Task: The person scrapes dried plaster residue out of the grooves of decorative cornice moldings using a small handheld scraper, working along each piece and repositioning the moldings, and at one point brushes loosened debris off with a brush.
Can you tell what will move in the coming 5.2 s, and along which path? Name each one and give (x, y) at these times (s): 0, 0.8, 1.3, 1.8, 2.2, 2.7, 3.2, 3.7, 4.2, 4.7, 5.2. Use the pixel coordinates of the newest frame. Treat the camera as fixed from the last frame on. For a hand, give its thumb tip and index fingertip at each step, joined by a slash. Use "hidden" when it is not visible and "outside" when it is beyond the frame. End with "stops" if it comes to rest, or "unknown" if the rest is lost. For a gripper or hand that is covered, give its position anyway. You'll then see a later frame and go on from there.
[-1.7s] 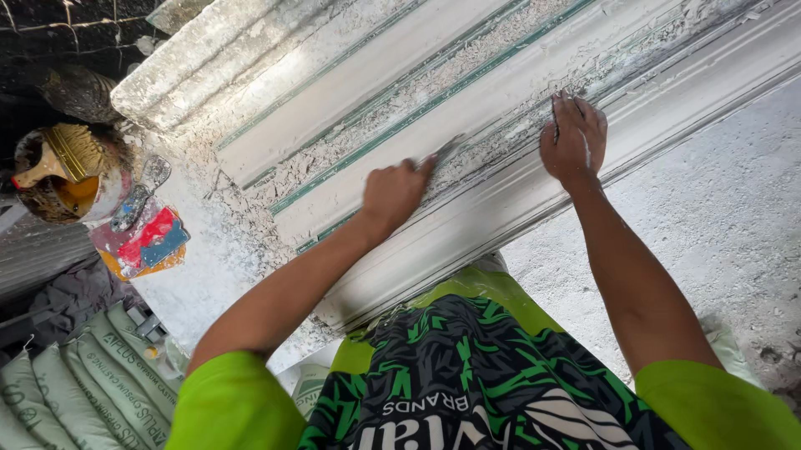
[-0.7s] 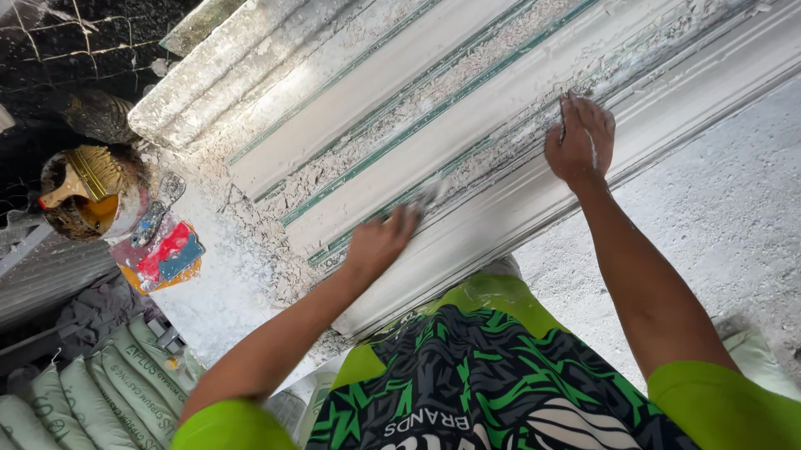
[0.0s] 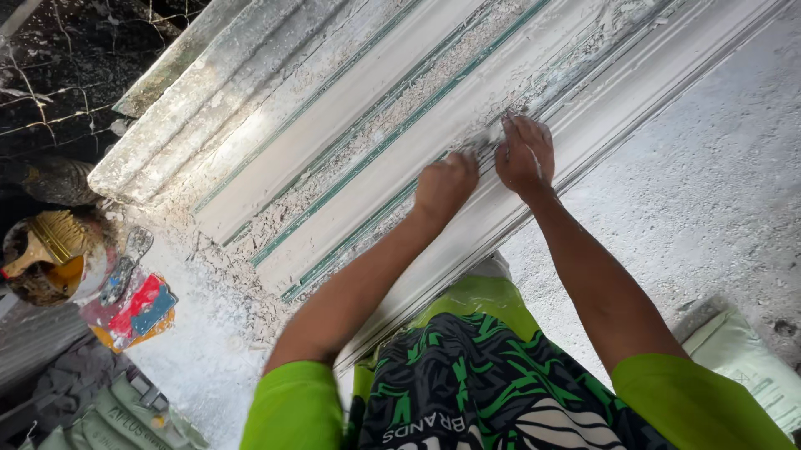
small metal scraper: (482, 146) (414, 189) (465, 154) (507, 123) (478, 121) (491, 109) (475, 128) (505, 100) (541, 61) (500, 122) (557, 90)
left hand: (463, 166)/(460, 163) (380, 232)/(402, 195) (433, 199)/(447, 167) (487, 155)/(487, 151) (450, 161)/(448, 141) (467, 142)/(471, 122) (465, 149)/(467, 125) (487, 127)/(484, 109) (508, 91)/(507, 85) (476, 152)/(496, 116) (533, 120)/(538, 107)
right hand: (504, 143)/(506, 120) (562, 73)/(569, 51) (596, 54)/(609, 24) (599, 53)/(607, 19) (596, 50)/(603, 17) (592, 54)/(599, 33) (589, 61)/(602, 39) (589, 60)/(601, 37) (592, 52)/(604, 27) (593, 56)/(601, 39) (594, 66)/(594, 51)

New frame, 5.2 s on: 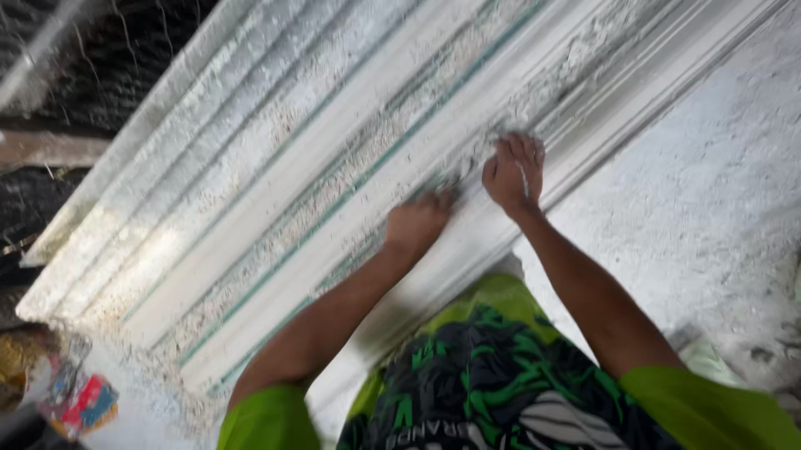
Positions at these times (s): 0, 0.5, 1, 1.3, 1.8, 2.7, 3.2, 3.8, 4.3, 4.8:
small metal scraper: (456, 188) (440, 175) (460, 163) (426, 192) (454, 159) (506, 118) (544, 90) (522, 90) (539, 87) (541, 84)
left hand: (434, 217)/(440, 203) (401, 219)/(414, 191) (425, 211)/(438, 177) (394, 236)/(408, 198) (418, 196)/(436, 162) (491, 141)/(495, 121) (515, 111)/(519, 97) (494, 118)/(510, 90) (516, 123)/(523, 96) (509, 128)/(518, 98)
right hand: (495, 157)/(495, 142) (545, 116)/(542, 105) (565, 74)/(574, 45) (571, 71)/(578, 45) (579, 62)/(578, 36) (583, 63)/(582, 42) (584, 63)/(582, 53) (586, 79)/(582, 80) outside outside

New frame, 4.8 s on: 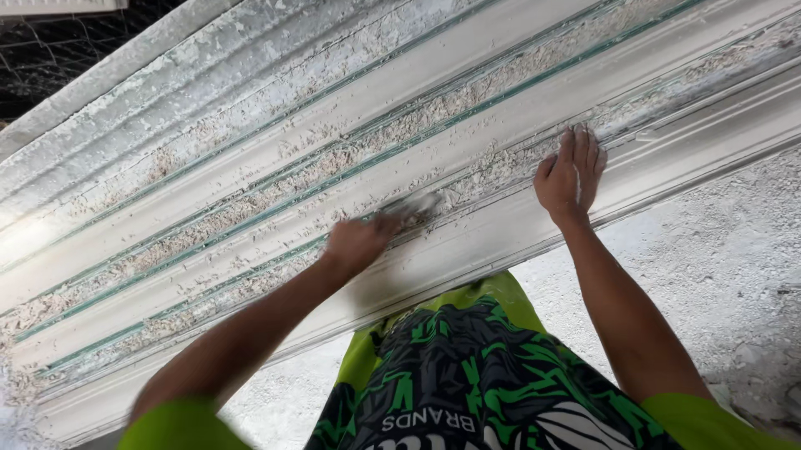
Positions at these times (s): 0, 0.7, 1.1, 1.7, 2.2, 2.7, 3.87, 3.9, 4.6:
small metal scraper: (417, 206) (483, 174) (420, 211) (428, 192) (452, 184) (505, 155) (628, 111) (627, 109) (460, 179)
left hand: (375, 236)/(393, 212) (459, 189)/(470, 168) (387, 232)/(406, 207) (404, 212)/(417, 189) (427, 204)/(447, 178) (474, 181)/(489, 155) (582, 129)/(587, 117) (589, 125)/(591, 114) (427, 210)/(448, 181)
right hand: (552, 155)/(569, 126) (559, 149)/(573, 122) (553, 152)/(568, 126) (644, 122)/(655, 95) (641, 101)/(664, 69) (642, 106)/(659, 77) (652, 104)/(657, 97) (650, 105)/(655, 99) (664, 88)/(664, 85)

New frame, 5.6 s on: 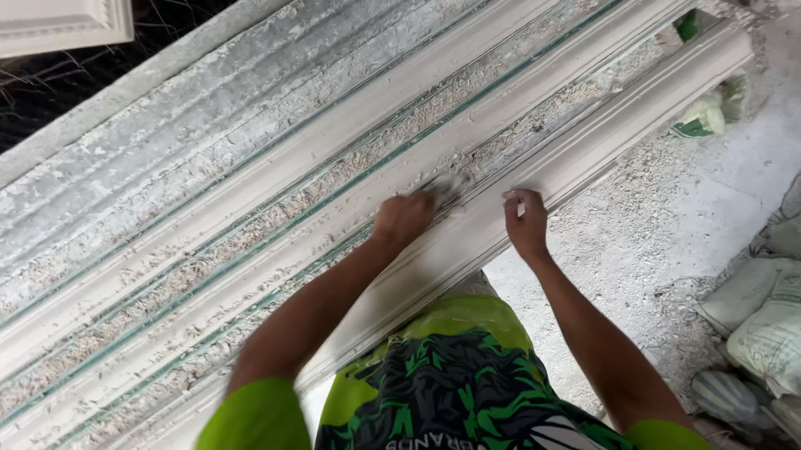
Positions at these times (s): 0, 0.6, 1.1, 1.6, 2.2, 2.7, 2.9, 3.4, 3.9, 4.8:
small metal scraper: (444, 189) (435, 194) (444, 196) (458, 177) (475, 161) (464, 162) (512, 136) (464, 174) (459, 182) (487, 155)
long white cornice molding with green edges: (369, 190) (369, 190) (369, 190) (369, 190) (369, 190) (369, 190) (369, 190) (369, 190) (369, 190) (457, 132)
left hand: (425, 207)/(425, 198) (411, 214)/(414, 195) (430, 221)/(427, 199) (431, 196)/(441, 178) (457, 196)/(465, 173) (454, 177)/(446, 171) (492, 163)/(499, 143) (455, 193)/(461, 173) (458, 201)/(465, 177) (466, 183)/(478, 161)
right hand: (507, 193)/(506, 188) (543, 118)/(550, 88) (554, 137)/(556, 110) (557, 127)/(559, 102) (560, 127)/(564, 100) (577, 123)/(572, 104) (598, 98)/(594, 83) (625, 36)/(656, 14) (625, 32)/(617, 36) (623, 45)/(624, 42)

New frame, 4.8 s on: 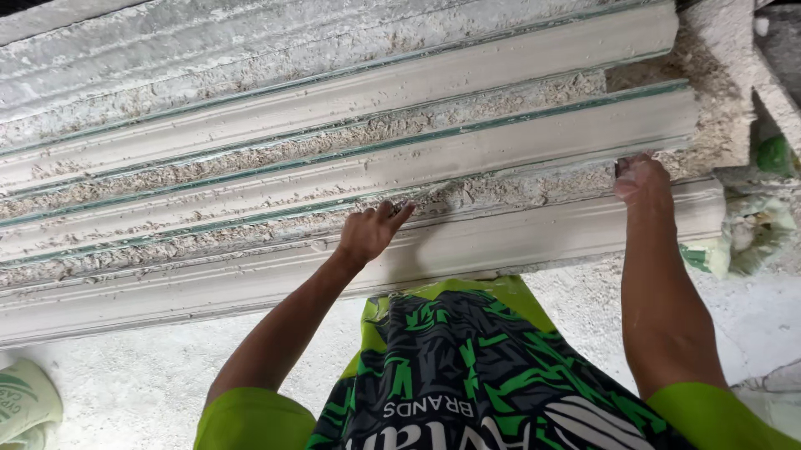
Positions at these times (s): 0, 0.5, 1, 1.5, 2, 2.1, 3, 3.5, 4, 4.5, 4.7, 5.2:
small metal scraper: (423, 199) (353, 221) (401, 211) (475, 211) (451, 192) (467, 184) (465, 187) (470, 188) (492, 178) (489, 181) (520, 170) (519, 169)
long white cornice molding with green edges: (363, 174) (360, 171) (360, 172) (377, 164) (394, 169) (399, 167) (427, 159) stops
left hand: (390, 217)/(411, 201) (324, 252)/(337, 232) (363, 234)/(384, 219) (441, 225)/(463, 212) (430, 213)/(438, 192) (442, 206)/(453, 186) (438, 197)/(445, 187) (440, 203)/(456, 190) (463, 195)/(475, 181) (465, 194)/(479, 181) (480, 181)/(505, 168) (493, 179)/(512, 165)
right hand: (630, 147)/(630, 146) (636, 146)/(645, 141) (648, 138)/(636, 138) (659, 131)/(661, 126) (640, 143)/(634, 147) (634, 152)/(644, 155) (619, 175)/(690, 156) (617, 181)/(673, 163) (621, 168)/(684, 152) (621, 158)/(702, 142) (615, 163)/(680, 148) (617, 157)/(685, 142)

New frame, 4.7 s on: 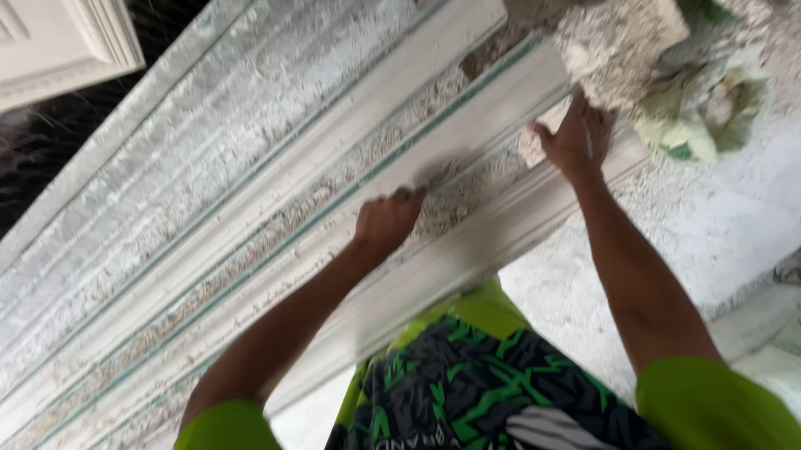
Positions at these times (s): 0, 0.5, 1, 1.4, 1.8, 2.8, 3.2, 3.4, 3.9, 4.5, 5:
small metal scraper: (434, 181) (433, 181) (418, 196) (425, 199) (496, 138) (501, 144) (529, 119) (526, 121) (557, 96) (519, 120) (565, 90)
left hand: (404, 209)/(420, 186) (414, 202)/(425, 180) (370, 235)/(392, 212) (386, 229)/(406, 206) (464, 169)/(472, 149) (481, 167)/(483, 150) (498, 153)/(499, 138) (509, 142)/(509, 129) (535, 130)/(532, 121) (492, 147)/(500, 121) (535, 108)/(542, 92)
right hand: (526, 124)/(579, 80) (522, 120)/(577, 76) (522, 121)/(575, 80) (522, 121)/(579, 79) (524, 117)/(577, 75) (527, 117)/(575, 80) (530, 121)/(567, 91) (530, 120)/(568, 86) (547, 117)/(566, 101) (539, 113)/(575, 75) (558, 123)/(567, 95)

